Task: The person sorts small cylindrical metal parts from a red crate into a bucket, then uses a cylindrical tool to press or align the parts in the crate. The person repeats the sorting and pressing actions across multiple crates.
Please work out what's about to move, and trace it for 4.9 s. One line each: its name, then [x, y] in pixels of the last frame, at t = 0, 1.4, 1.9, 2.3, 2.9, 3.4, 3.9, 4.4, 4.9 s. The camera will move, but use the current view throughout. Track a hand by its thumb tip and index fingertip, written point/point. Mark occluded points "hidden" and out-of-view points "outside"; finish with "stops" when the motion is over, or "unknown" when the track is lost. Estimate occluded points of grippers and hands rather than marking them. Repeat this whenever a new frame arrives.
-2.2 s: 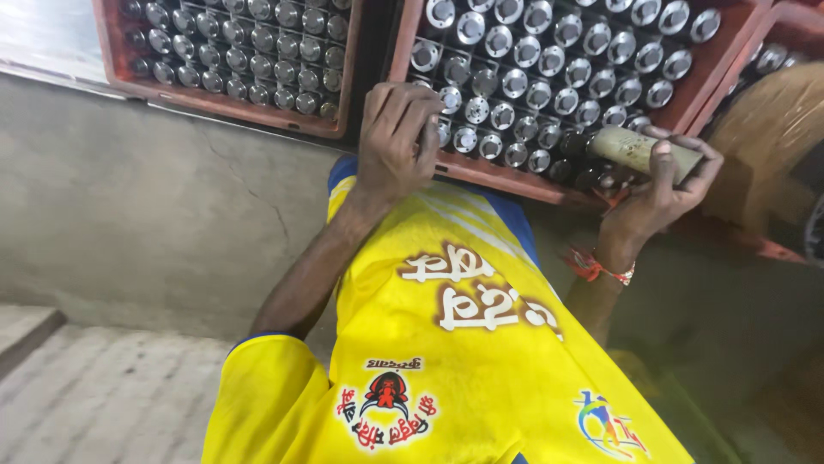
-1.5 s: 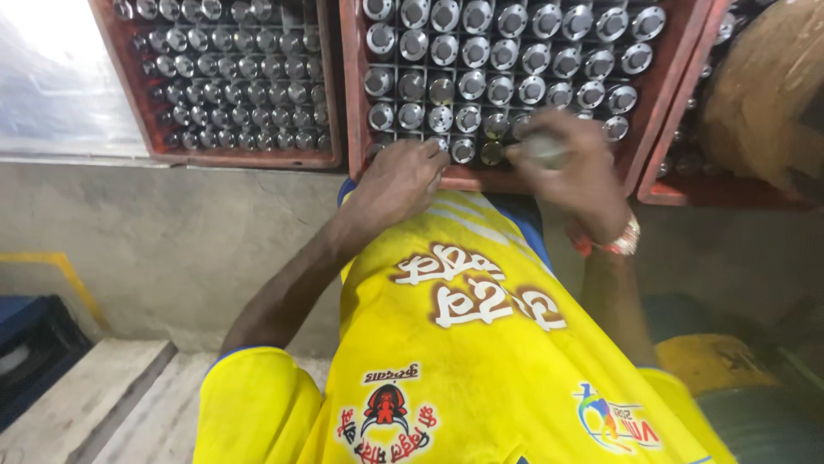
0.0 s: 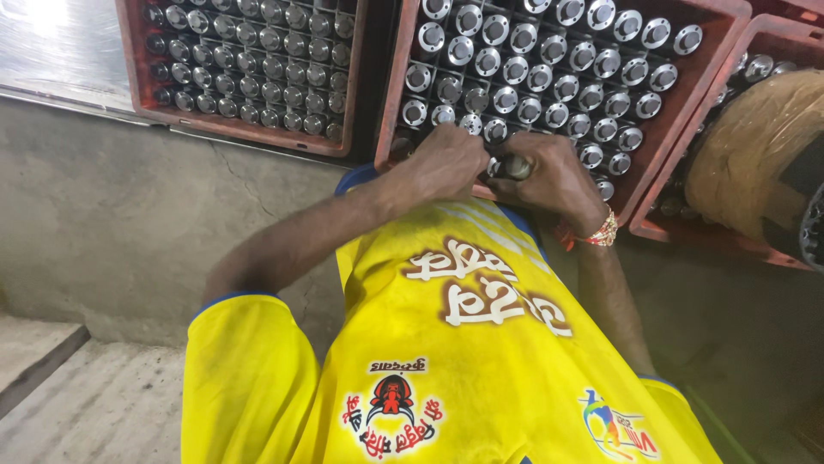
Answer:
pale cylindrical pressing tool: [514, 166] [553, 170] [559, 134] [531, 146] [498, 117] [513, 124] [632, 157] [568, 163] [734, 214]
red crate of metal cylinders: [547, 84] [547, 84] [547, 84] [531, 83] [515, 75] [531, 72] [538, 85] [544, 77] [538, 96]
left hand: [483, 186]/[466, 170] [454, 145]/[473, 124] [460, 173]/[464, 142] [397, 119]/[390, 83] [399, 112]/[393, 84] [429, 112]/[394, 76] [440, 116]/[387, 66] [450, 107]/[397, 48] [443, 105]/[394, 52]
right hand: [486, 188]/[496, 156] [554, 129]/[563, 130] [586, 102]/[600, 92] [560, 149]/[599, 118] [484, 109]/[504, 71] [508, 130]/[533, 89] [600, 151]/[657, 118] [598, 184]/[628, 158] [700, 202]/[758, 196]

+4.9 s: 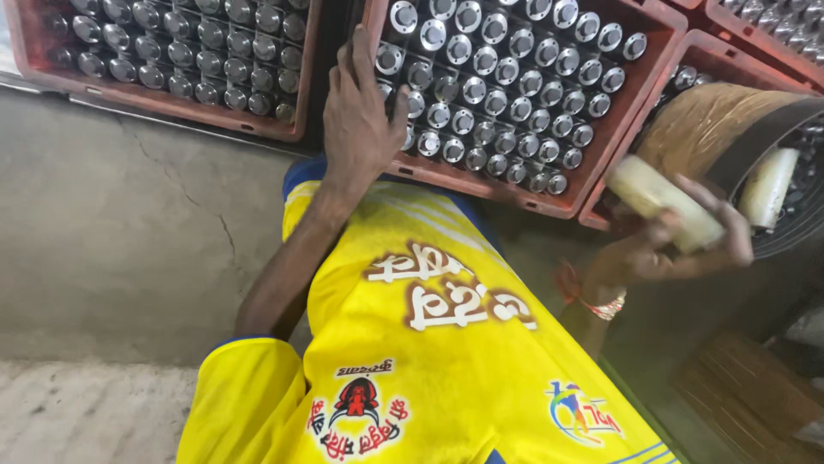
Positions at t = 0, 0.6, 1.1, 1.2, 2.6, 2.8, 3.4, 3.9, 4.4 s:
pale cylindrical pressing tool: [664, 204] [639, 190] [634, 231] [578, 202] [530, 181] [553, 189] [504, 168] [441, 141] [429, 124]
red crate of metal cylinders: [505, 88] [507, 82] [506, 89] [508, 82] [508, 74] [507, 74] [503, 67] [520, 57] [514, 53]
left hand: [406, 91]/[357, 29] [402, 88]/[354, 26] [405, 87]/[355, 28] [405, 89]/[358, 30] [404, 83]/[362, 23] [397, 76]/[365, 17] [397, 72]/[371, 14] [407, 56]/[397, 8] [399, 35]/outside
right hand: [639, 193]/[682, 189] [621, 176]/[659, 171] [594, 202]/[627, 197] [579, 202]/[611, 194] [519, 181]/[542, 163] [559, 202]/[578, 170] [483, 161]/[507, 141] [436, 157]/[457, 117] [410, 122]/[421, 93]

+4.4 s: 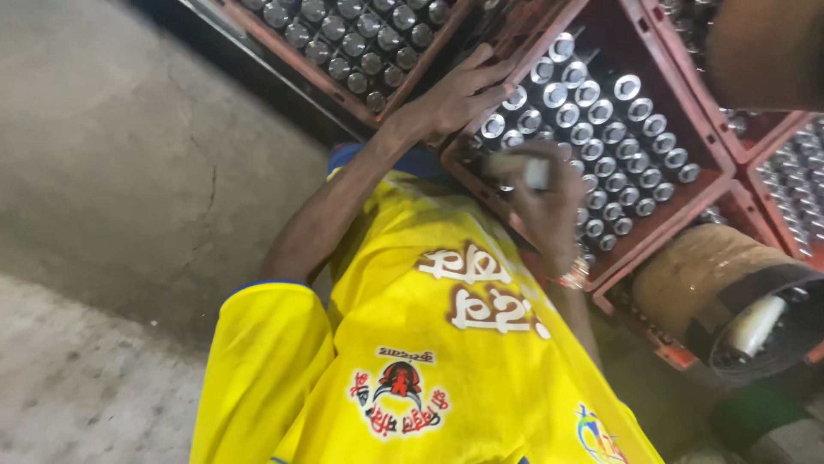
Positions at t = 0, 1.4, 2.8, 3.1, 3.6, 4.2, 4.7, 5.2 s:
pale cylindrical pressing tool: [520, 170] [641, 263] hidden hidden hidden hidden hidden hidden
red crate of metal cylinders: [592, 144] [590, 168] [595, 150] [588, 140] [582, 165] [577, 169] [577, 175] [571, 172]
left hand: [512, 89]/[522, 56] [492, 87]/[491, 53] [500, 97]/[487, 75] [510, 107]/[488, 85] [494, 112]/[490, 86] [487, 125]/[462, 117] [499, 129]/[477, 112] [485, 126]/[466, 115]
right hand: [505, 162]/[525, 143] [619, 252]/[648, 252] outside [681, 205]/[690, 214] [509, 249]/[485, 242] [501, 239]/[497, 231] [497, 231]/[492, 220] [484, 224]/[485, 222]

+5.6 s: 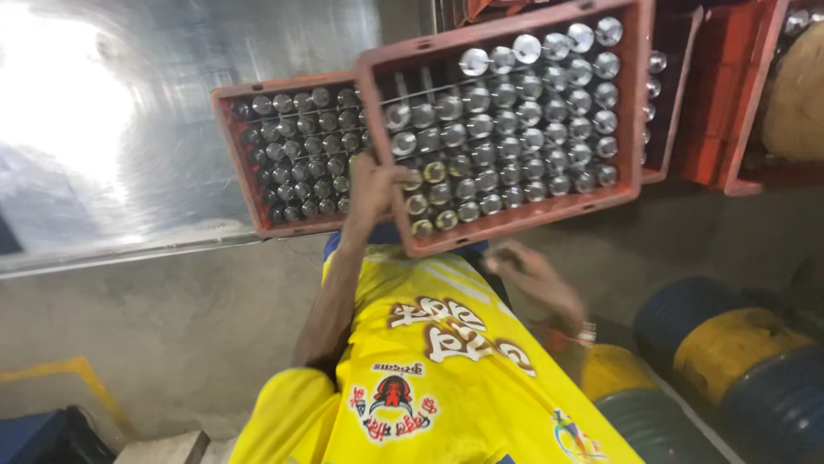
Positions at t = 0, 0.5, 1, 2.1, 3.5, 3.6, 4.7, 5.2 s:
red crate of metal cylinders: [509, 126] [500, 115] [503, 114] [333, 145] [337, 155] stops
left hand: [408, 172]/[404, 154] [391, 176]/[386, 149] [381, 135]/[378, 144] [238, 162]/[246, 168] [552, 161]/[552, 151] [552, 164]/[549, 149] [525, 137]/[518, 122] [523, 136]/[517, 124]
right hand: [504, 270]/[498, 270] [645, 65]/[633, 70] [646, 100]/[632, 109] [449, 159]/[458, 140] outside outside outside unknown

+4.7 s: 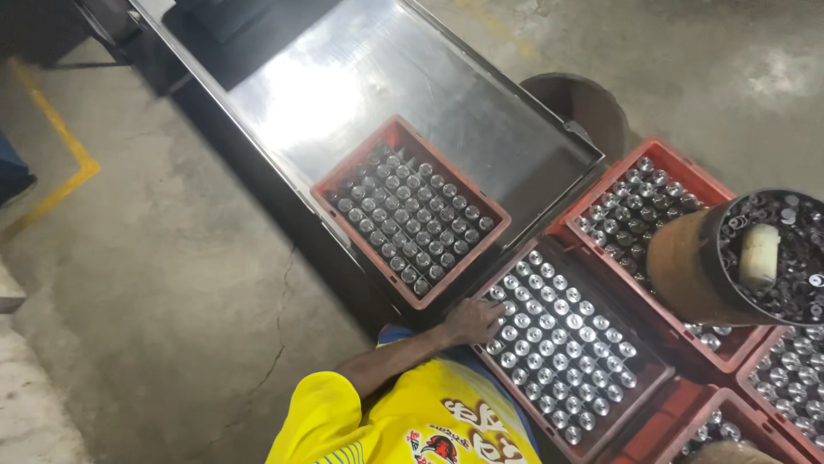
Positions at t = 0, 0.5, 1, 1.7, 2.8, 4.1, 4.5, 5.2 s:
handful of small black parts: hidden hidden hidden hidden [496, 324] [447, 283] [488, 256] [490, 277]
left hand: [501, 324]/[506, 311] [501, 321]/[504, 311] [501, 320]/[503, 312] [514, 318]/[514, 305] [517, 297]/[542, 314] [442, 266]/[460, 268] [486, 237]/[507, 242] [485, 256]/[505, 262]

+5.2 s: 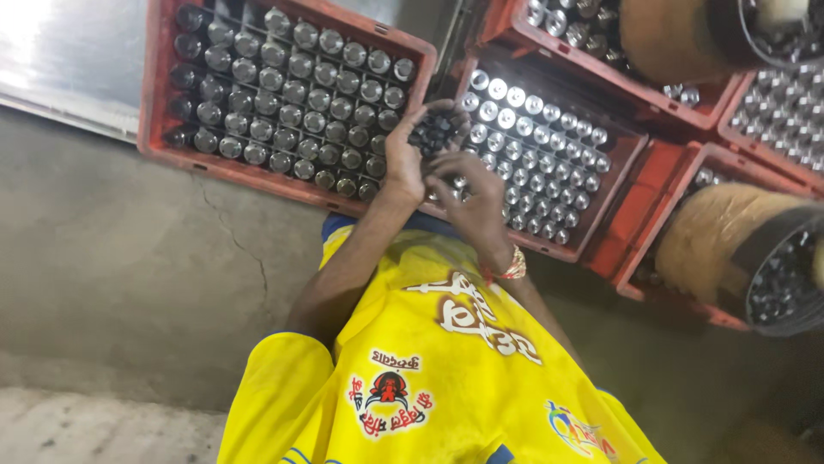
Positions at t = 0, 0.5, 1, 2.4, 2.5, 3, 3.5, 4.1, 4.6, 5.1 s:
handful of small black parts: [435, 134] [414, 116] [425, 123] [430, 118] [433, 125] [424, 129] [422, 128] [438, 142] [449, 146] [437, 141]
left hand: [419, 109]/[445, 106] [400, 95]/[423, 91] [408, 97]/[441, 85] [420, 93]/[452, 86] [422, 97]/[460, 88] [416, 104]/[452, 96] [413, 106]/[444, 97] [430, 115]/[468, 105] [442, 121]/[480, 114] [432, 117]/[466, 112]
right hand: [434, 181]/[440, 174] [493, 90]/[492, 87] [463, 131]/[467, 118] [518, 106]/[517, 102] [499, 112]/[503, 101] [524, 116]/[534, 112] [523, 105]/[529, 106] [464, 146]/[471, 127] [480, 154]/[489, 145] [550, 112]/[558, 111]

